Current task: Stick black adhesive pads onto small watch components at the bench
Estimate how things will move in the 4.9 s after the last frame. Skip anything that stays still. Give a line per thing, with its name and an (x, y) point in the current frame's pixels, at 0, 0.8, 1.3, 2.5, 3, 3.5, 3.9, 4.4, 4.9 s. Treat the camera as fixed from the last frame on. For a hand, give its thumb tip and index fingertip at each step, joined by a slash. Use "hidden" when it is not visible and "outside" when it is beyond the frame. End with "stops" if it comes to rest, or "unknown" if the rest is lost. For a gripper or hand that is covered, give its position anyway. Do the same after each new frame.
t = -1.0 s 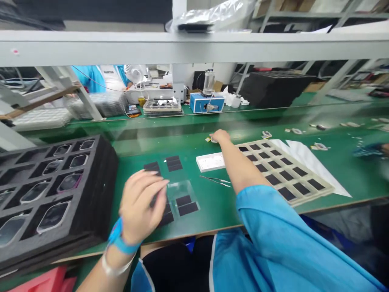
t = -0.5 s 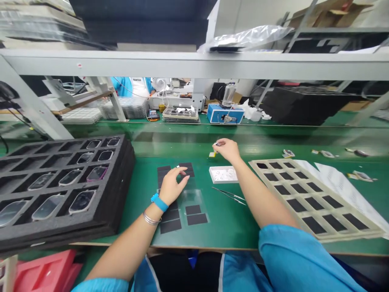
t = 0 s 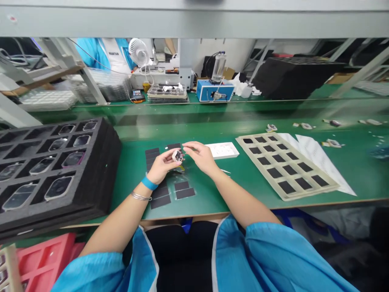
left hand: (182, 164)/(180, 150) (184, 164)/(175, 155) (184, 165)/(174, 155) unknown
right hand: (182, 150)/(180, 147) (179, 155)/(178, 158) (180, 155)/(177, 159) (175, 157)/(177, 158) (175, 156)/(176, 154) (177, 157)/(179, 154) (179, 152)/(179, 153) (176, 160)/(174, 160) (177, 160)/(176, 163)

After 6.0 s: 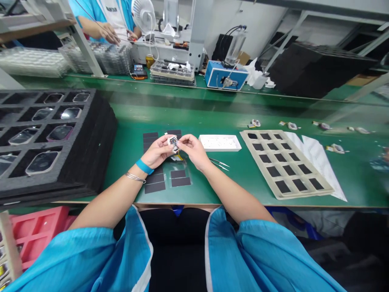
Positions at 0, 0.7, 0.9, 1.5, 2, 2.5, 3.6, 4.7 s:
white watch component with yellow battery: (173, 144) (173, 142) (176, 145) (177, 154) (177, 159) (176, 159) (174, 153) (177, 151)
black adhesive pad: hidden hidden (178, 174) (178, 174) hidden hidden (175, 153) (178, 152)
left hand: (175, 146)/(175, 137) (173, 143)/(173, 136) (175, 145)/(176, 139) (181, 152)/(181, 148) (179, 158)/(182, 156) (179, 160)/(182, 157) (177, 150)/(177, 148) (179, 156)/(182, 147)
right hand: (176, 144)/(180, 142) (186, 151)/(183, 142) (184, 141)/(182, 136) (179, 143)/(176, 141) (185, 170)/(183, 171) (181, 168)/(183, 169) (175, 152)/(181, 146) (180, 143)/(179, 145)

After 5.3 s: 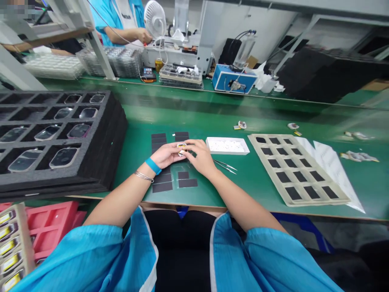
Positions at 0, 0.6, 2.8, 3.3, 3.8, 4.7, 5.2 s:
white watch component with yellow battery: (242, 125) (242, 125) (196, 125) (184, 144) (185, 147) (181, 143) (181, 145)
right hand: (183, 151)/(181, 147) (184, 152)/(186, 138) (193, 132)/(196, 120) (180, 148)/(181, 142) (187, 143)/(186, 145) (185, 148)/(183, 148) (186, 150)/(184, 152)

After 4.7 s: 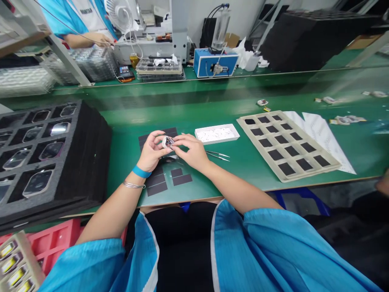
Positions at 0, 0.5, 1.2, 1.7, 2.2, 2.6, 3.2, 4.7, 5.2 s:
white watch component with yellow battery: (168, 142) (169, 143) (173, 146) (171, 146) (170, 145) (171, 146) (163, 141) (171, 160) (171, 162)
left hand: (172, 151)/(163, 134) (175, 151)/(164, 135) (178, 157)/(168, 140) (177, 154)/(166, 137) (171, 149)/(165, 136) (172, 151)/(166, 138) (165, 143)/(160, 134) (176, 158)/(177, 156) (177, 159)/(177, 158)
right hand: (172, 147)/(171, 147) (174, 148)/(173, 151) (174, 149)/(174, 151) (184, 144)/(184, 146) (179, 140)/(178, 140) (175, 145)/(176, 148) (174, 148)/(176, 145) (181, 170)/(180, 171) (182, 171)/(182, 174)

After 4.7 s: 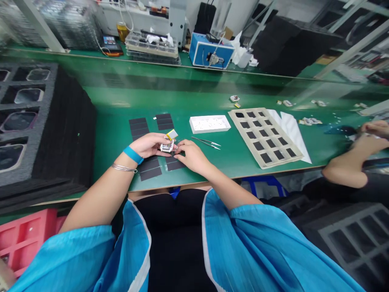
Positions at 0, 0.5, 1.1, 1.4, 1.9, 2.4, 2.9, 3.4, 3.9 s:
white watch component with yellow battery: (167, 145) (166, 147) (163, 139) (164, 139) (163, 139) (163, 138) (166, 138) (163, 133) (167, 132)
black adhesive pad: hidden (173, 155) (166, 138) (165, 138) (165, 137) hidden hidden hidden hidden
left hand: (172, 143)/(173, 142) (173, 144)/(173, 143) (169, 134)/(167, 133) (168, 134)/(167, 134) (167, 134)/(166, 134) (166, 134)/(167, 132) (169, 138)/(171, 133) (163, 132)/(167, 128) (172, 135)/(173, 128)
right hand: (175, 156)/(174, 157) (177, 157)/(176, 159) (165, 136)/(170, 134) (165, 137)/(172, 132) (165, 138)/(171, 133) (167, 138)/(167, 135) (170, 128)/(170, 129) (167, 135)/(163, 138) (165, 139)/(164, 125)

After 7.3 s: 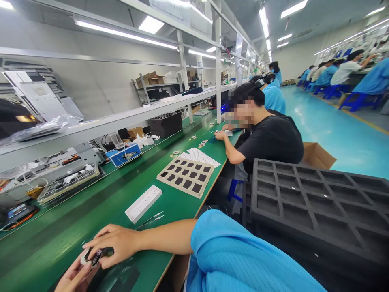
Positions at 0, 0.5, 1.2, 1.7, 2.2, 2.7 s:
white watch component with yellow battery: (90, 256) (91, 254) (85, 255) (85, 258) (90, 256) (82, 259)
left hand: (93, 260)/(92, 246) (98, 258)/(89, 250) (90, 254)/(90, 245) (92, 260)/(90, 247) (96, 260)/(89, 249) (89, 259)/(84, 251)
right hand: (95, 262)/(89, 258) (99, 254)/(97, 253) (132, 206)/(129, 208) (118, 219)/(117, 220) (104, 247)/(105, 248) (99, 260)/(102, 246)

